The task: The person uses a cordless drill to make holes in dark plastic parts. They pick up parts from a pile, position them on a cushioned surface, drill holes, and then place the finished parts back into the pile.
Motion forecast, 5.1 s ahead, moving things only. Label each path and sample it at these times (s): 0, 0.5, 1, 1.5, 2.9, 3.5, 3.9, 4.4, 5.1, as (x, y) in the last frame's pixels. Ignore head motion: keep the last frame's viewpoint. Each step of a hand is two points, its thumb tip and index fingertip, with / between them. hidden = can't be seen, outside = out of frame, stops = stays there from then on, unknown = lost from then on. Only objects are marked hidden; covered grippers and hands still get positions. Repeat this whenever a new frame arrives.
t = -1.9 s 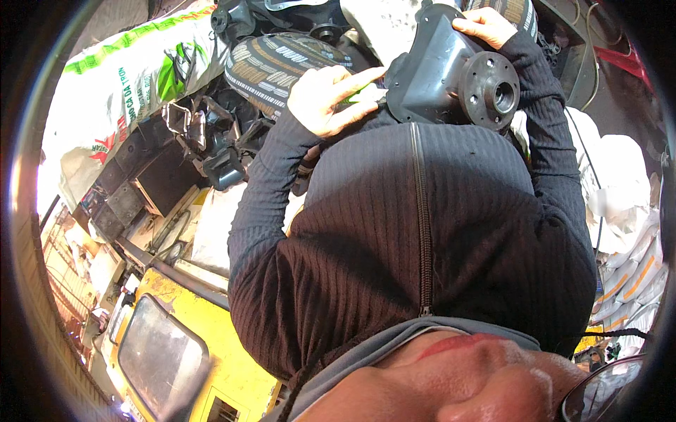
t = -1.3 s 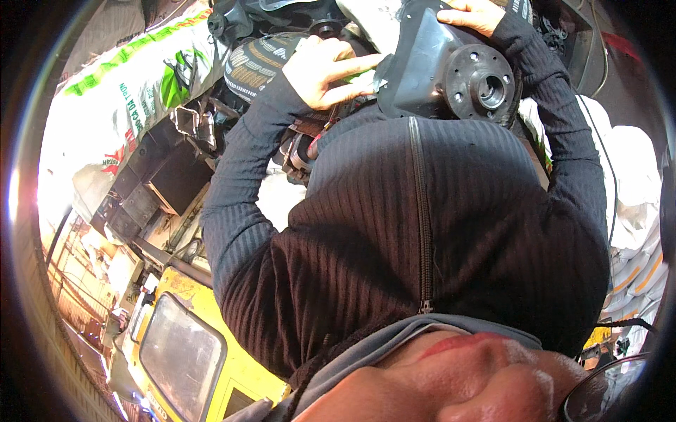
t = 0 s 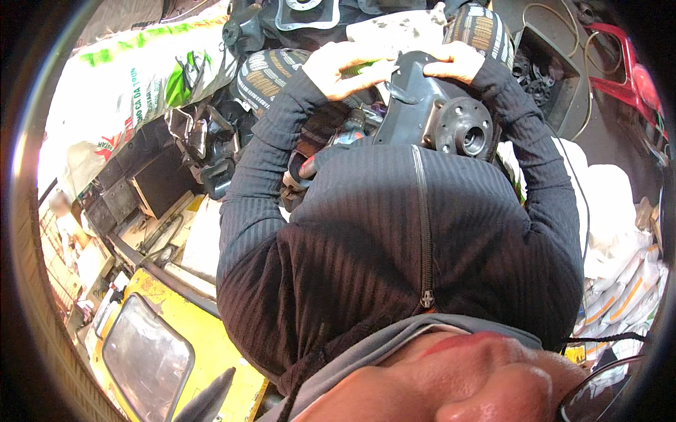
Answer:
dark plastic housing with round flange attached: (425, 108) (426, 107) (427, 106) (428, 104) (433, 101) (349, 48) (243, 85) (274, 81) (274, 94)
green utility knife: (361, 70) (350, 41) (371, 36) hidden (373, 72) (275, 47) (201, 82) (224, 65) (247, 100)
left hand: (377, 76)/(388, 55) (374, 52)/(389, 36) (390, 48)/(403, 36) (390, 43)/(399, 32) (384, 80)/(391, 56) (310, 60)/(301, 51) (211, 79)/(216, 85) (231, 67)/(228, 70) (259, 102)/(251, 103)
right hand: (423, 70)/(441, 70) (425, 72)/(421, 63) (422, 72)/(436, 69) (421, 69)/(436, 69) (431, 58)/(436, 54) (488, 2)/outside (551, 64)/(543, 49) (572, 81)/(565, 68) (575, 86)/(569, 73)

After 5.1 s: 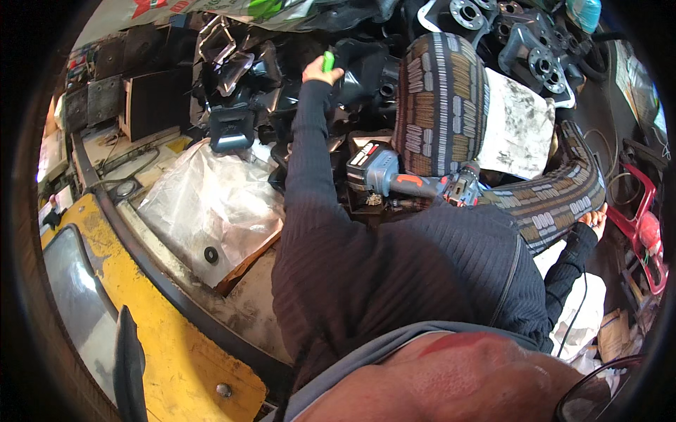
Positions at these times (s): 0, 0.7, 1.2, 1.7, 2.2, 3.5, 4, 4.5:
green utility knife: (328, 61) (346, 13) (583, 203) (475, 364) hidden hidden hidden hidden
dark plastic square housing: hidden hidden hidden hidden hidden (280, 36) (527, 131) (520, 127)
small metal screws: hidden hidden hidden hidden (534, 177) (606, 220) hidden hidden
left hand: (340, 71)/(330, 67) (350, 17)/(342, 7) (589, 213)/(594, 202) (477, 357)/(476, 364) (431, 25)/(427, 9) (278, 50)/(267, 46) (516, 130)/(514, 118) (508, 132)/(507, 117)
right hand: (604, 215)/(604, 204) (592, 217)/(592, 203) (501, 186)/(513, 166) (495, 249)/(502, 238) (544, 173)/(544, 164) (614, 221)/(623, 209) (586, 205)/(585, 198) (551, 175)/(551, 181)

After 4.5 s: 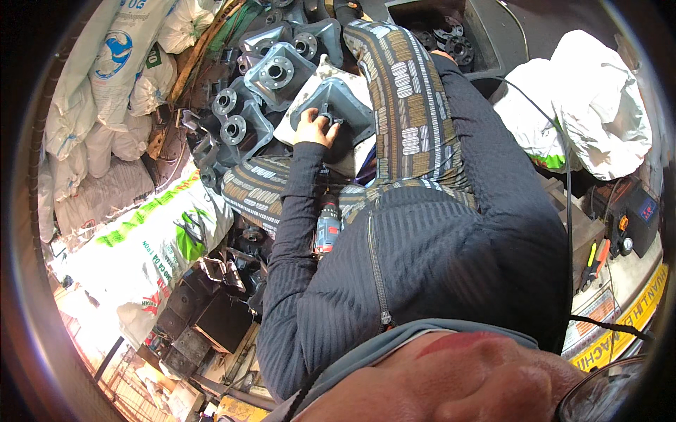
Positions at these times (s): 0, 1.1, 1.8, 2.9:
dark plastic square housing: (334, 112) (337, 123) (311, 129) (311, 129)
round black flange with holes: hidden (332, 113) (317, 124) (317, 124)
left hand: (337, 127)/(325, 121) (316, 113)/(316, 111) (338, 146)/(334, 144) (325, 149)/(320, 142)
right hand: (430, 60)/(440, 60) (349, 72)/(341, 81) (336, 115)/(319, 110) (332, 144)/(326, 144)

